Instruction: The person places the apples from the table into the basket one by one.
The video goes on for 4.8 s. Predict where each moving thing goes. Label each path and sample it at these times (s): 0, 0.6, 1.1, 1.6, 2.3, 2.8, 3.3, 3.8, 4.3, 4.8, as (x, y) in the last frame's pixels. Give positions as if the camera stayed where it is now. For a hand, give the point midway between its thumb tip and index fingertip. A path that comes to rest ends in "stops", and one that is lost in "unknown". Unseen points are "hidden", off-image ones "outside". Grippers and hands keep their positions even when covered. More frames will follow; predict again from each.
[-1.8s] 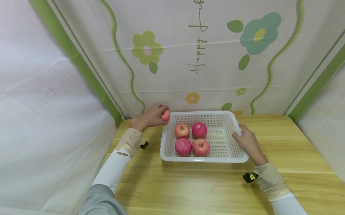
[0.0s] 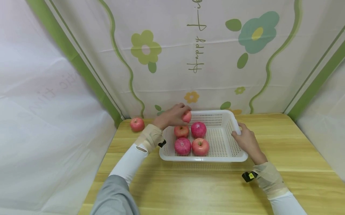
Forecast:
pinkish-red apple: (185, 116) (191, 117) (197, 117) (201, 118) (208, 119) (212, 120) (215, 122) (217, 123) (220, 125) (220, 126)
left hand: (189, 118) (196, 119) (201, 119) (205, 119) (212, 120) (217, 122) (219, 124) (220, 125) (223, 127) (223, 129)

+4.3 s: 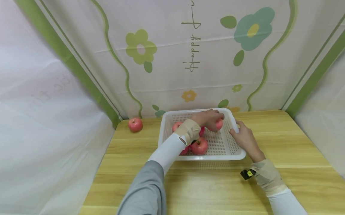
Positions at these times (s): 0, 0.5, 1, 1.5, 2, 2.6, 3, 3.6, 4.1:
left hand: (221, 126) (220, 127) (221, 129) (223, 131) (222, 131) (223, 131) (224, 129) (220, 122) (211, 116)

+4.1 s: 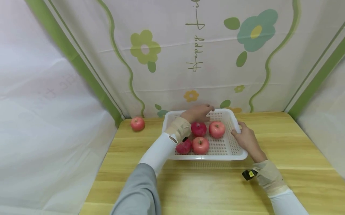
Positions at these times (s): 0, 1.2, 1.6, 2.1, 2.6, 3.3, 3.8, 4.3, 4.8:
left hand: (213, 116) (195, 109) (188, 107) (179, 106) (170, 104) (156, 106) (151, 109) (146, 111) (143, 114)

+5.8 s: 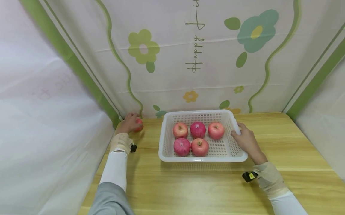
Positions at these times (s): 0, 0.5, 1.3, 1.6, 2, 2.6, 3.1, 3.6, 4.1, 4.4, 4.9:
pinkish-red apple: (137, 125) (138, 125) (138, 125) (138, 125) (138, 125) (138, 126) (139, 123) (141, 121) (144, 120) stops
left hand: (139, 121) (139, 121) (139, 123) (140, 124) (140, 124) (139, 125) (140, 123) (143, 121) (147, 120) stops

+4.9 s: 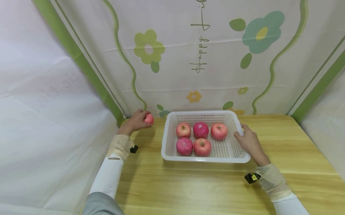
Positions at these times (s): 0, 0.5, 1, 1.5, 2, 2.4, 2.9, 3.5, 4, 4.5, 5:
pinkish-red apple: (148, 119) (150, 120) (153, 119) (156, 118) (160, 118) (164, 118) (169, 119) (178, 120) (184, 122) (190, 124) (196, 127)
left hand: (150, 120) (152, 120) (155, 119) (159, 119) (163, 119) (167, 119) (173, 120) (181, 121) (187, 124) (194, 126) (200, 130)

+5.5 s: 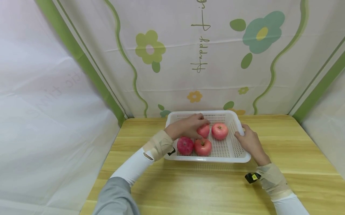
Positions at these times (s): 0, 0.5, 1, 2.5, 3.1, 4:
pinkish-red apple: (203, 130) (208, 132) (215, 136) (223, 143) (224, 144) (224, 149)
left hand: (207, 133) (212, 135) (219, 137) (227, 147) (228, 147) (229, 152)

